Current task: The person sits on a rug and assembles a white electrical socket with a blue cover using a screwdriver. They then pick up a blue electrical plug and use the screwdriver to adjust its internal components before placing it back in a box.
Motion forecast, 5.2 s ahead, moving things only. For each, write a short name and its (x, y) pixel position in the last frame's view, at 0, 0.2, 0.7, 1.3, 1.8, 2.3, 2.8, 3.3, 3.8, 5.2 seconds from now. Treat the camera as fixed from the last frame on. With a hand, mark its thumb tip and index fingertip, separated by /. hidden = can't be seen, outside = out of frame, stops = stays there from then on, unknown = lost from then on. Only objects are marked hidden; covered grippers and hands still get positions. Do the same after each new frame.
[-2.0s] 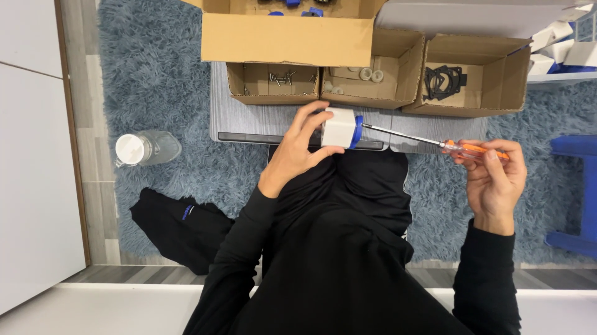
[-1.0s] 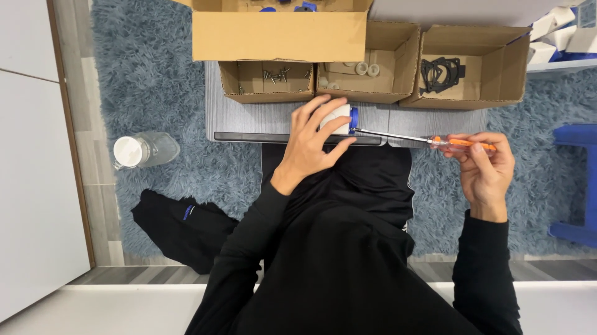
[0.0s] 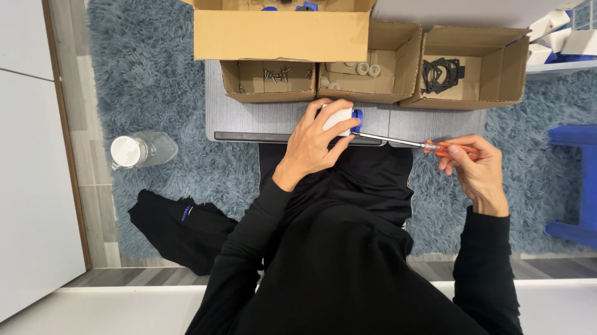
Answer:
right hand: (449, 147)/(446, 145) (448, 150)/(450, 143) (458, 141)/(443, 146) (450, 150)/(450, 136) (452, 148)/(452, 143) (452, 142)/(448, 144) (454, 141)/(439, 146) (445, 155)/(453, 144) (448, 149)/(449, 144) (450, 150)/(458, 136)

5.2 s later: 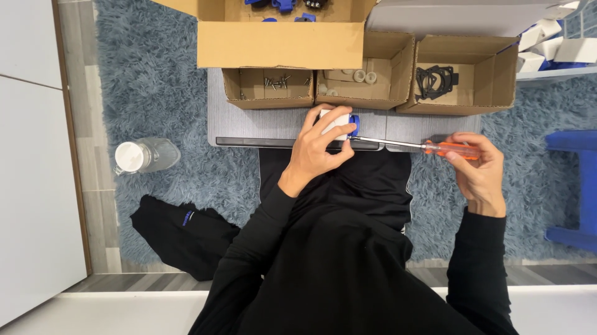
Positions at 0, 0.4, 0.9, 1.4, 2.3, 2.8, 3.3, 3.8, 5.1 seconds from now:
orange-handled screwdriver: (421, 146) (420, 148) (420, 148) (423, 148) (428, 152) (431, 152) (434, 155) (438, 155) (447, 144)
left hand: (346, 136)/(353, 129) (347, 136)/(353, 129) (347, 136)/(353, 129) (348, 136)/(354, 128) (349, 136)/(352, 130) (348, 140)/(350, 137) (351, 139)/(350, 138) (354, 136)/(352, 135) (352, 143)/(339, 108)
right hand: (447, 153)/(454, 140) (446, 153)/(447, 148) (450, 145)/(443, 146) (452, 159)/(455, 152) (447, 169)/(458, 156) (451, 172)/(464, 162) (456, 174)/(469, 178) (467, 166)/(472, 156) (501, 148)/(499, 146)

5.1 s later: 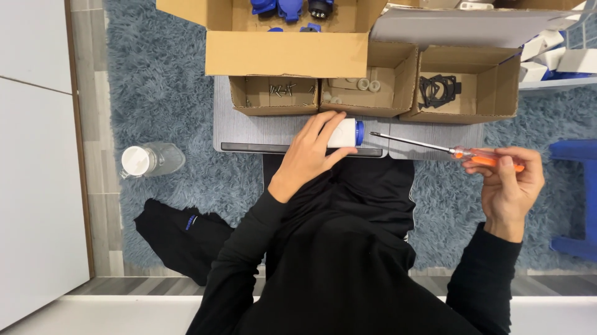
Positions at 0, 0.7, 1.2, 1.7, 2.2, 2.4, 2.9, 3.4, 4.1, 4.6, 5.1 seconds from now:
orange-handled screwdriver: (450, 151) (439, 154) (434, 153) (433, 156) (432, 158) (431, 159) stops
left hand: (355, 149)/(343, 115) (356, 149)/(348, 138) (357, 147)/(361, 132) (360, 150)/(358, 141) (359, 151)/(359, 143) stops
right hand: (504, 156)/(502, 153) (491, 155)/(487, 153) (484, 153)/(479, 152) (481, 153)/(476, 153) (479, 152)/(472, 154) (471, 155)/(462, 157) (456, 172)/(461, 161) (455, 166)/(458, 159) (452, 165)/(457, 158) (459, 154)/(450, 161) (454, 164)/(450, 154)

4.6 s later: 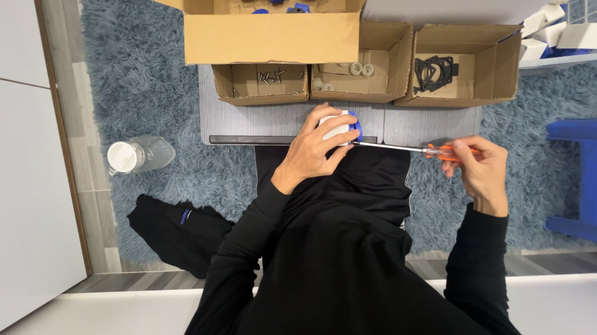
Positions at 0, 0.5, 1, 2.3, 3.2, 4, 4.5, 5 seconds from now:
orange-handled screwdriver: (423, 150) (422, 146) (423, 148) (421, 146) (425, 148) (440, 134) (423, 127) (399, 124)
left hand: (353, 142)/(357, 133) (352, 142)/(356, 133) (352, 143)/(356, 134) (346, 140)/(355, 134) (350, 138)/(354, 134) (308, 111)/(306, 108) (340, 134)/(330, 126) (347, 139)/(352, 117)
right hand: (455, 140)/(447, 148) (451, 151)/(447, 141) (446, 158)/(458, 145) (447, 154)/(454, 143) (450, 160)/(459, 156) (462, 149)/(474, 142) (444, 141)/(452, 129) (417, 134)/(427, 124)

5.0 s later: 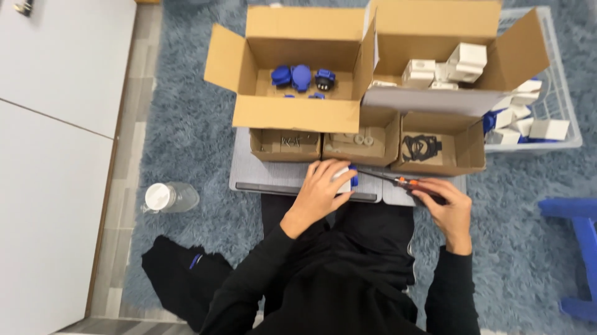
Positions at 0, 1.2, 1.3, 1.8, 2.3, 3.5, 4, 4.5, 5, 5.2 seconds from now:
blue and black socket insert: (354, 177) (345, 174) (346, 174) (347, 173) (357, 197) (340, 188) (330, 189) (340, 194) (305, 183) (306, 187)
black rubber gasket: hidden hidden hidden hidden hidden (380, 186) (362, 193) (356, 202) hidden hidden
left hand: (352, 191)/(356, 172) (341, 185)/(358, 171) (341, 184)/(357, 168) (345, 186)/(357, 164) (347, 200)/(359, 178) (334, 201)/(332, 175) (326, 201)/(326, 177) (333, 202)/(332, 177) (308, 199)/(299, 175) (308, 202)/(300, 179)
right hand: (411, 191)/(418, 183) (412, 185)/(414, 182) (413, 185)/(414, 182) (413, 187)/(415, 183) (367, 189)/(363, 182) (389, 192)/(383, 189) (371, 196)/(366, 192) (368, 200)/(363, 205) (466, 155)/(481, 140) (406, 184)/(408, 177)

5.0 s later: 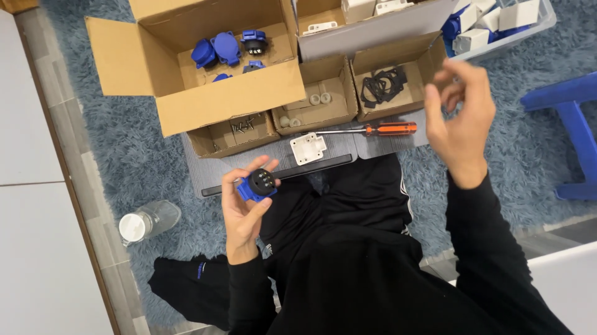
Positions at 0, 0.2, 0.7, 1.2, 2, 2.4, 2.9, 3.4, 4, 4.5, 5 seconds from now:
orange-handled screwdriver: (365, 130) (365, 130) (374, 137) (385, 157) (336, 181) (340, 174) (326, 190) (329, 185) (337, 172) (325, 172) (328, 179)
blue and black socket insert: (257, 185) (264, 185) (274, 185) (276, 173) (276, 158) (279, 160) (284, 166) (274, 160) (275, 158) (272, 154) (268, 155)
left hand: (269, 199)/(249, 177) (272, 199)/(256, 177) (270, 201)/(271, 161) (295, 192)/(270, 156) (261, 165)/(265, 158) (259, 159)/(278, 140) (257, 162)/(284, 155) (254, 156)/(271, 138) (251, 150)/(273, 136) (249, 145)/(263, 130) (243, 147)/(260, 133)
right hand: (427, 91)/(439, 70) (371, 142)/(370, 135) (362, 137)/(354, 135) (386, 158)/(374, 147) (333, 180)/(319, 170) (338, 170)/(320, 165) (326, 182)/(312, 172) (323, 184)/(306, 173) (334, 167)/(313, 164) (319, 169)/(303, 159) (316, 173)/(304, 162)

